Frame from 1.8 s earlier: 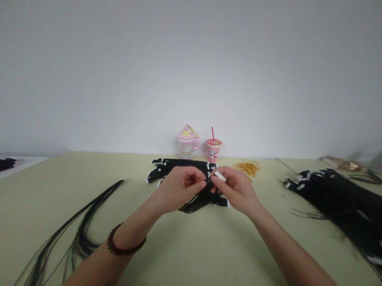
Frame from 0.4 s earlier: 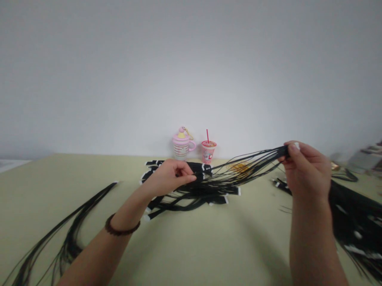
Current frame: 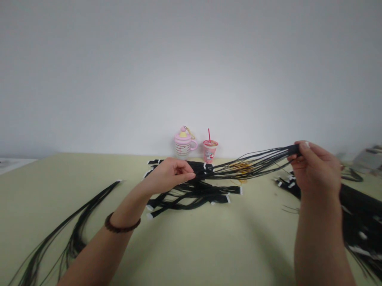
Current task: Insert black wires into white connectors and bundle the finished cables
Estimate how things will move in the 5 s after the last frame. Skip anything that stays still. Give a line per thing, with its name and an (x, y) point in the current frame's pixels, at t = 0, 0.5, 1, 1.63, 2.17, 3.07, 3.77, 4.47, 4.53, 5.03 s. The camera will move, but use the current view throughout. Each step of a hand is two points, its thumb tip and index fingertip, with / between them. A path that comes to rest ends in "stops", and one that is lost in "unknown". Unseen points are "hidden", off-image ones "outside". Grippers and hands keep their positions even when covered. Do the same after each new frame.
black multi-wire cable with white connectors: (245, 168) (245, 171) (248, 170) (233, 157) (194, 185) hidden hidden hidden hidden hidden
bundle of black cables with white connectors: (190, 195) (190, 195) (190, 195) (190, 195) (190, 195) (191, 203) (197, 195) (177, 196) (172, 210) (163, 224)
left hand: (196, 177)/(192, 181) (196, 184)/(202, 184) (192, 191)/(201, 183) (182, 158)/(178, 163) unknown
right hand: (298, 145)/(298, 143) (294, 146)/(295, 146) (302, 146)/(301, 146) (283, 149)/(283, 149) (226, 194)/(225, 183) (221, 195)/(219, 183) (218, 200)/(217, 190) unknown

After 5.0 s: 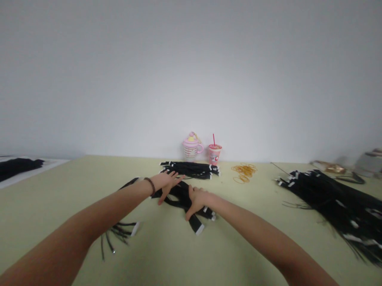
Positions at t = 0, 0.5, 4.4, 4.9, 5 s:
bundle of black cables with white connectors: (183, 195) (189, 179) (194, 140) (193, 159) (192, 160)
left hand: (156, 204)/(183, 177) (175, 183)/(175, 179) (211, 134)/(203, 126) (209, 150)/(206, 137) (206, 151)/(203, 137)
right hand: (186, 224)/(188, 188) (201, 182)/(204, 177) (185, 156)/(186, 142) unknown

